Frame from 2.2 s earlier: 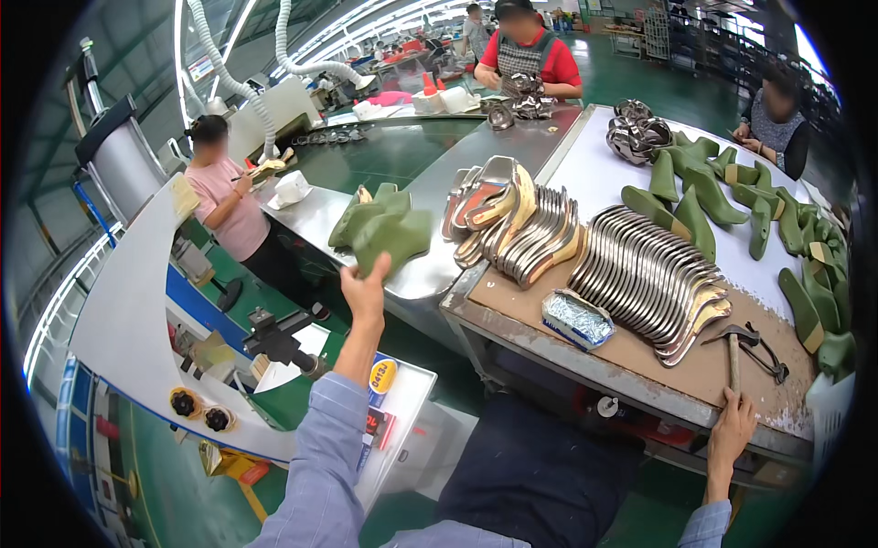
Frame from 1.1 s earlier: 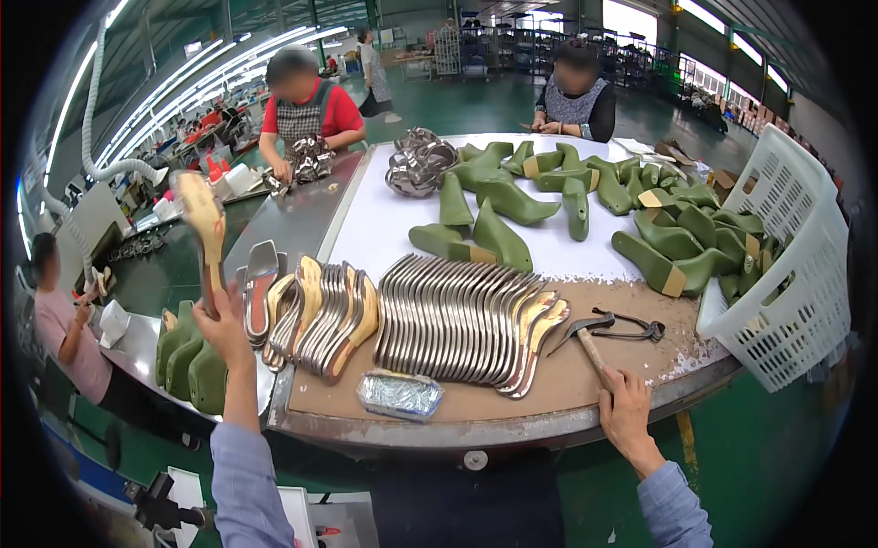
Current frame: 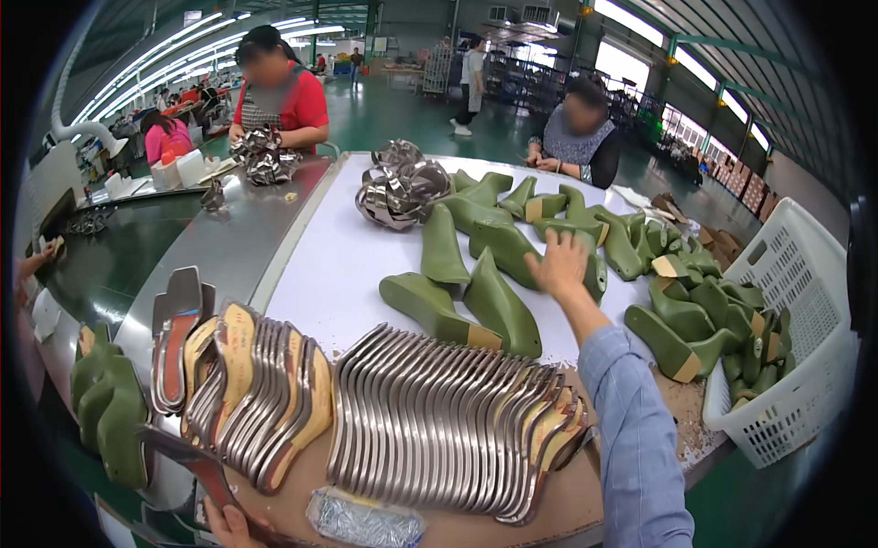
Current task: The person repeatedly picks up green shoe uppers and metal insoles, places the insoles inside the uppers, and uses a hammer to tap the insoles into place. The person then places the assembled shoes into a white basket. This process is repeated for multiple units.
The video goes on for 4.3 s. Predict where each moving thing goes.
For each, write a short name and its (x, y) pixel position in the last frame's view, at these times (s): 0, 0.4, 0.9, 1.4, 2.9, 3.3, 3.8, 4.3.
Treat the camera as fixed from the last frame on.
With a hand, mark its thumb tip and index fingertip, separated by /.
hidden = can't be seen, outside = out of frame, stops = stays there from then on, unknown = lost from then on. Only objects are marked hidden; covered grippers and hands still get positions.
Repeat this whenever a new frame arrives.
silver-edged yellow and red insole: (203, 473) (210, 468) (227, 457) (220, 448) outside outside outside outside
green shoe last: (682, 312) (682, 312) (682, 312) (670, 316) outside outside outside outside
green shoe last: (593, 271) (596, 293) (582, 352) stops
green shoe last with tan toe: (664, 342) (664, 342) (657, 342) (617, 349) stops
left hand: (223, 502)/(207, 478) (225, 502)/(215, 479) (235, 483)/(232, 467) (220, 479)/(214, 461) outside (310, 539)/(301, 515) (370, 492)/(365, 478) (368, 501)/(365, 488)
right hand: (531, 257)/(552, 230) (584, 272)/(591, 264) (653, 337)/(659, 336) (678, 333)/(696, 322) outside outside outside outside

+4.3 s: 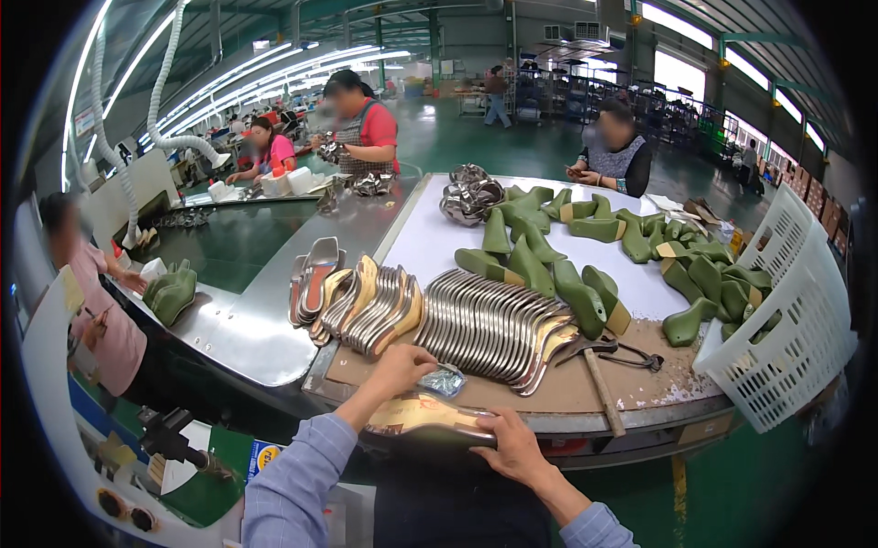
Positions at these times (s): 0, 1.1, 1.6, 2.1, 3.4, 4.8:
wooden-handled hammer: (598, 379) (596, 366) (576, 393) (580, 398) (531, 410) (606, 390)
silver-edged yellow and red insole: (428, 415) (422, 413) (420, 412) (454, 420) (441, 424) hidden
green shoe last: (434, 437) (435, 433) (440, 433) (443, 439) (437, 439) (274, 316)
silver-edged yellow and red insole: hidden (555, 350) (555, 350) (555, 350) (555, 350) (577, 325)
left hand: (434, 367)/(433, 363) (489, 415)/(486, 412) (492, 420)/(489, 419) (486, 436)/(484, 403) (483, 443)/(473, 409) (279, 325)/(260, 310)
right hand: (474, 450)/(484, 420) (610, 409)/(608, 386) (588, 447)/(593, 417) (586, 462)/(593, 429) (557, 469)/(560, 436) (581, 343)/(582, 341)

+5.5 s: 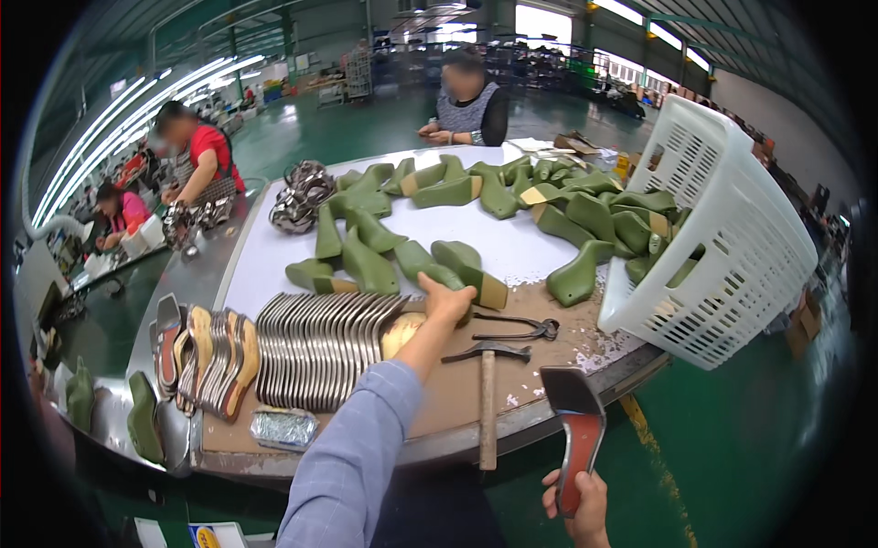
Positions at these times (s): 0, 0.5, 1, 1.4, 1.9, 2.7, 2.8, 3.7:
green shoe last: (428, 271) (406, 380) (304, 501) (316, 492) (311, 496) (311, 491) stops
silver-edged yellow and red insole: (576, 436) (458, 366) (294, 480) stops
left hand: (470, 285)/(418, 275) (381, 435)/(382, 389) (247, 471)/(243, 453) (306, 404)/(302, 398) (316, 429)/(303, 417) (291, 398)/(287, 395) (295, 404)/(293, 399) (349, 475)/(342, 469)
right hand: (583, 470)/(559, 472) (412, 454)/(434, 390) (355, 495)/(323, 471) (362, 492)/(330, 467) (364, 492)/(331, 468) (359, 492)/(327, 467) (359, 492)/(328, 467) (511, 428)/(509, 397)

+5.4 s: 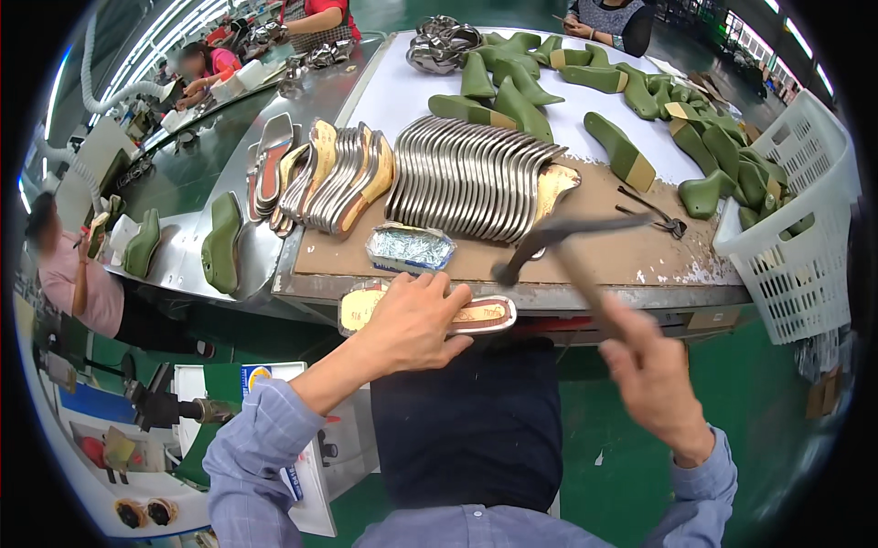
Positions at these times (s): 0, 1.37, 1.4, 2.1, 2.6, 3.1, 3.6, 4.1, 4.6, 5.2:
wooden-handled hammer: (576, 270) (651, 346) (648, 346) (692, 281) hidden hidden hidden (587, 290) (609, 268) (641, 270)
silver-edged yellow and red insole: hidden (239, 247) (235, 249) (266, 175) (303, 154) (344, 132) (334, 153) (333, 189) (303, 204) (221, 236)
green shoe last: (221, 242) (225, 228) (221, 230) (286, 222) (338, 195) (391, 181) (380, 197) (312, 218) (297, 240) (220, 258)
green shoe last: (425, 330) (455, 303) (455, 303) hidden hidden hidden hidden hidden hidden (420, 339)
silver-edged yellow and red insole: (428, 311) (433, 310) (433, 310) (433, 310) (433, 310) (433, 310) (433, 310) (433, 310) (433, 310) (409, 311)
left hand: (464, 341)/(460, 301) (243, 255)/(208, 231) (241, 258)/(205, 235) (255, 165)/(291, 163) (303, 141)/(333, 136) (349, 116)/(374, 120) (337, 147)/(356, 145) (348, 187)/(328, 169) (306, 198)/(309, 189) (214, 228)/(217, 235)
right hand: (605, 353)/(608, 302) (641, 391)/(657, 359) (640, 394)/(657, 362) (612, 405)/(617, 300) unknown

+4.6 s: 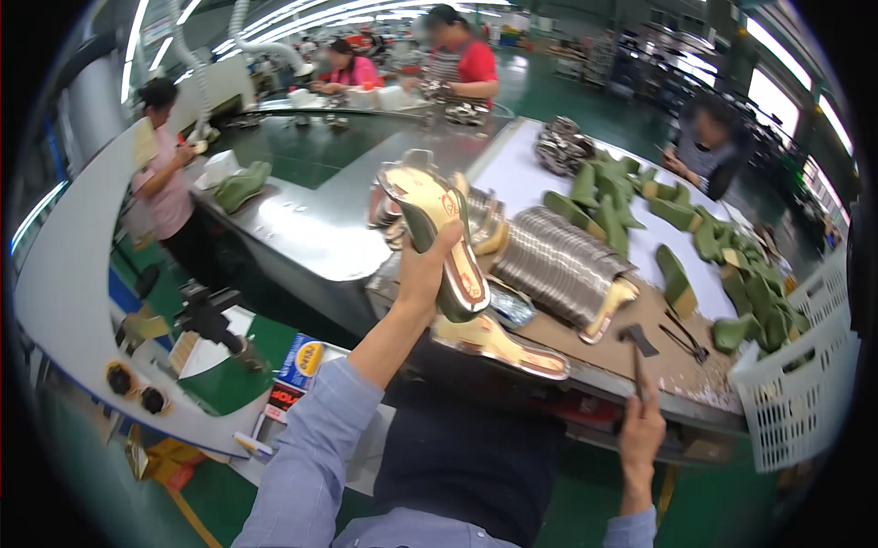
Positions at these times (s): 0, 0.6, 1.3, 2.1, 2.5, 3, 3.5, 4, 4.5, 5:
wooden-handled hammer: (638, 363) (659, 376) stops
silver-edged yellow and red insole: (446, 230) (331, 220) hidden hidden hidden hidden hidden hidden hidden hidden
green shoe last: (432, 253) (321, 237) (334, 205) (329, 212) (307, 207) (279, 199) stops
green shoe last: hidden (476, 373) (509, 363) (354, 238) (325, 219) (294, 207) stops
silver-edged yellow and red insole: (501, 347) (484, 344) (508, 335) (373, 245) (340, 232) hidden hidden hidden hidden hidden
silver-edged yellow and red insole: hidden (394, 171) (394, 171) (394, 171) (394, 171) (436, 155) (444, 159) (452, 155) (496, 135) (497, 166)
silver-edged yellow and red insole: hidden hidden hidden hidden hidden hidden hidden (397, 183) (455, 198) (459, 216)
green shoe last with tan toe: (612, 226) (612, 226) (612, 226) (612, 226) (612, 226) (612, 226) (612, 226) (609, 231) (630, 271) (630, 271)
green shoe last: hidden hidden hidden hidden hidden (621, 204) (621, 204) (621, 204) (616, 197) (654, 258)
left hand: (457, 227)/(449, 221) (332, 211)/(325, 218) (345, 239)/(336, 229) (357, 265)/(336, 252) (315, 230)/(294, 224) (402, 201)/(388, 191) (396, 197)/(387, 179) (400, 182)/(396, 176) (483, 183)/(479, 200) (472, 253)/(459, 261)
right hand: (632, 400)/(645, 379) (518, 397)/(532, 351) (532, 386)/(553, 344) (484, 346)/(494, 323) (484, 352)/(492, 330) (489, 346)/(505, 322) (619, 242)/(631, 241) (612, 247)/(624, 223) (630, 215)/(635, 227) (598, 158)/(600, 161)

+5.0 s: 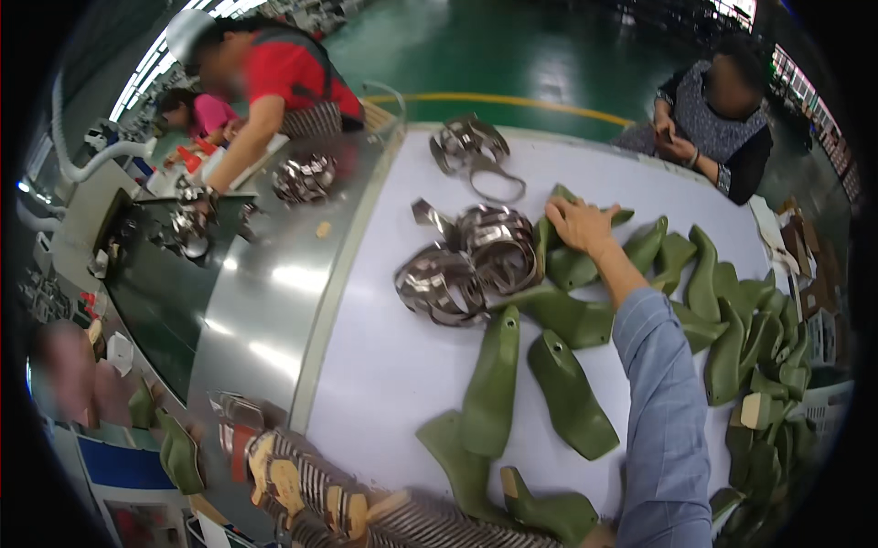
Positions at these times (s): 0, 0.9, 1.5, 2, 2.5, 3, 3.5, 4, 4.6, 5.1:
silver-edged yellow and red insole: (306, 525) outside (349, 546) outside stops
green shoe last with tan toe: hidden (633, 385) outside outside outside outside outside stops
green shoe last: (583, 251) (536, 436) stops
right hand: (549, 211)/(554, 203) (622, 419)/(659, 384) outside outside outside outside outside outside outside outside

